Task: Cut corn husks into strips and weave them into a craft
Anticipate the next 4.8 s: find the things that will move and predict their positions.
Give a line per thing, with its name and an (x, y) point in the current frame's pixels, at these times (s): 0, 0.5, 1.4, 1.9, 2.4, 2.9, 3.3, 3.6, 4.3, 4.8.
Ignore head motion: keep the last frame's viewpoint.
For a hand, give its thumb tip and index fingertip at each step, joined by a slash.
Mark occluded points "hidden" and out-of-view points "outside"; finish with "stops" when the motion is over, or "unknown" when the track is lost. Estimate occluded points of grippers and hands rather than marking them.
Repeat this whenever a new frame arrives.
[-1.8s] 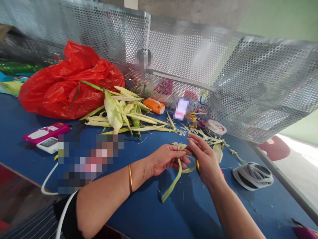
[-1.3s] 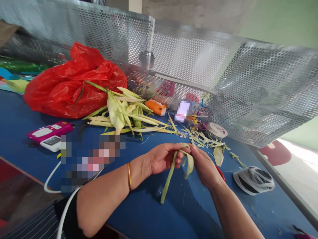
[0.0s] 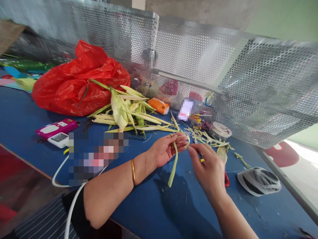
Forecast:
woven pale green corn husk strips: (177, 143) (177, 147) (181, 152) (173, 142) (173, 143) (181, 147) (186, 151) (184, 150) stops
left hand: (177, 137)/(182, 135) (184, 144)/(188, 144) (188, 147)/(190, 153) (176, 135)/(182, 136) (175, 135)/(183, 137) (183, 138)/(188, 145) (186, 142)/(188, 149) (185, 139)/(189, 145) (186, 138)/(191, 140) (182, 136)/(187, 142)
right hand: (187, 148)/(186, 149) (193, 147)/(192, 150) (192, 152)/(191, 154) (182, 160)/(172, 156) (176, 160)/(170, 155) (191, 149)/(188, 152) (191, 145)/(190, 153) (187, 145)/(186, 155) (189, 145)/(189, 157) (184, 146)/(184, 153)

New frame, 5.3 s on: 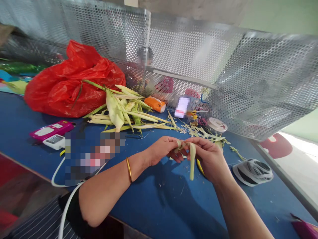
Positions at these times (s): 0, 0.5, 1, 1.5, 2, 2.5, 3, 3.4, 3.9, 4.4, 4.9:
left hand: (188, 143)/(186, 152) (190, 147)/(185, 153) (188, 146)/(186, 152) (184, 143)/(184, 148) (184, 148)/(185, 153) (180, 150)/(188, 150) (186, 152)/(189, 148) (186, 155)/(189, 151) (186, 156)/(189, 153) (189, 159)/(189, 157) (188, 160)/(190, 156)
right hand: (188, 144)/(185, 142) (184, 142)/(185, 151) (182, 143)/(185, 151) (192, 149)/(184, 140) (199, 136)/(194, 135) (192, 138)/(188, 140) (191, 140)/(191, 144) (188, 142)/(188, 147) (187, 143)/(187, 147) (187, 143)/(188, 148) (184, 145)/(185, 150)

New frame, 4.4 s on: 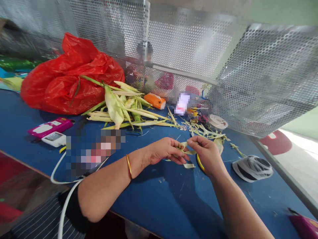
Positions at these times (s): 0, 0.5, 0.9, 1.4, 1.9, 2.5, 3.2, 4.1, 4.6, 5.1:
woven pale green corn husk strips: (183, 147) (182, 147) (180, 148) (182, 152) (180, 143) (177, 137) (183, 145) (186, 144) (186, 145) (183, 150)
left hand: (189, 156)/(189, 153) (188, 156)/(190, 153) (189, 157)/(187, 156) (189, 159)/(188, 159) (183, 141)/(184, 140) (179, 137)/(181, 138) (189, 147)/(186, 147) (189, 148)/(191, 149) (192, 150)/(192, 150) (192, 152)/(188, 154)
right hand: (187, 140)/(188, 145) (184, 142)/(185, 147) (184, 143)/(177, 141) (183, 145)/(179, 145) (184, 146)/(181, 137) (198, 139)/(196, 140) (212, 129)/(205, 125) (189, 139)/(190, 142) (190, 137)/(184, 136) (186, 142)/(179, 144)

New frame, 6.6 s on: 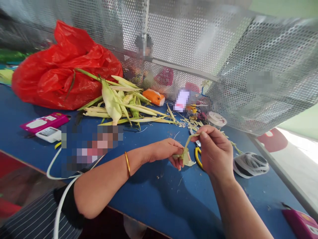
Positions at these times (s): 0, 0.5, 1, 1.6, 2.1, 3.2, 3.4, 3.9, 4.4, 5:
woven pale green corn husk strips: (184, 154) (187, 155) (186, 147) (181, 142) (180, 142) (171, 135) (171, 136) (172, 135) (172, 134) (179, 145)
left hand: (188, 153)/(190, 163) (189, 158)/(194, 168) (195, 153)/(194, 159) (190, 142)/(190, 150) (186, 143)/(191, 143) (175, 131)/(180, 129) (176, 132)/(181, 130) (177, 132)/(180, 130) (179, 139)/(183, 137) (186, 148)/(189, 154)
right hand: (200, 132)/(199, 134) (213, 125)/(212, 128) (194, 132)/(189, 128) (186, 133)/(189, 143) (193, 130)/(193, 134) (173, 151)/(179, 159) (172, 151)/(178, 161) (177, 138)/(175, 142) (184, 137)/(184, 144) (186, 133)/(187, 140)

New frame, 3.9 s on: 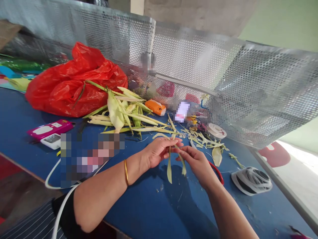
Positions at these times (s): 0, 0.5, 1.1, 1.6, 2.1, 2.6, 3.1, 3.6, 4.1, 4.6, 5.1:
woven pale green corn husk strips: (173, 146) (174, 145) (181, 157) (181, 162) (184, 163) (184, 164) (180, 157) (180, 154) (175, 147) stops
left hand: (179, 143)/(182, 142) (180, 150)/(184, 148) (187, 160)/(191, 167) (188, 168)/(191, 175) (190, 161)/(192, 173) (189, 173)/(194, 185) (187, 151)/(192, 162) (184, 151)/(191, 158) (177, 143)/(182, 139) (179, 144)/(184, 142) (179, 143)/(182, 142)
right hand: (179, 149)/(177, 154) (186, 149)/(185, 156) (187, 144)/(188, 151) (178, 150)/(181, 156) (182, 148)/(185, 153) (181, 149)/(183, 154) (187, 145)/(188, 159) (190, 143)/(189, 149) (174, 153)/(174, 161) (177, 159)/(175, 164) (184, 149)/(186, 162)

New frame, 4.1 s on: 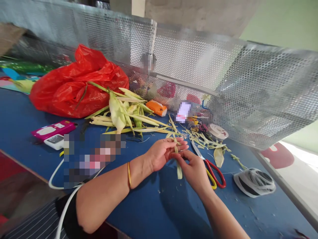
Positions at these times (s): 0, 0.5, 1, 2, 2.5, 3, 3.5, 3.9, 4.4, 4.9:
woven pale green corn husk strips: (176, 147) (176, 147) (176, 145) (175, 145) (175, 146) (174, 148) (175, 149) (177, 154) (179, 159) (183, 161)
left hand: (178, 144)/(183, 140) (180, 145)/(185, 142) (180, 144)/(183, 143) (184, 144)/(181, 151) (179, 146)/(179, 147) (178, 145)/(178, 148) (180, 145)/(180, 147) (186, 150)/(182, 155) (187, 162)/(186, 166) (189, 165)/(186, 171)
right hand: (175, 154)/(175, 162) (178, 159)/(176, 165) (185, 150)/(187, 162) (183, 152)/(178, 153) (181, 153)/(179, 153) (179, 154)/(178, 157) (182, 152)/(180, 156) (186, 149)/(181, 150) (183, 151)/(179, 157) (183, 149)/(184, 152)

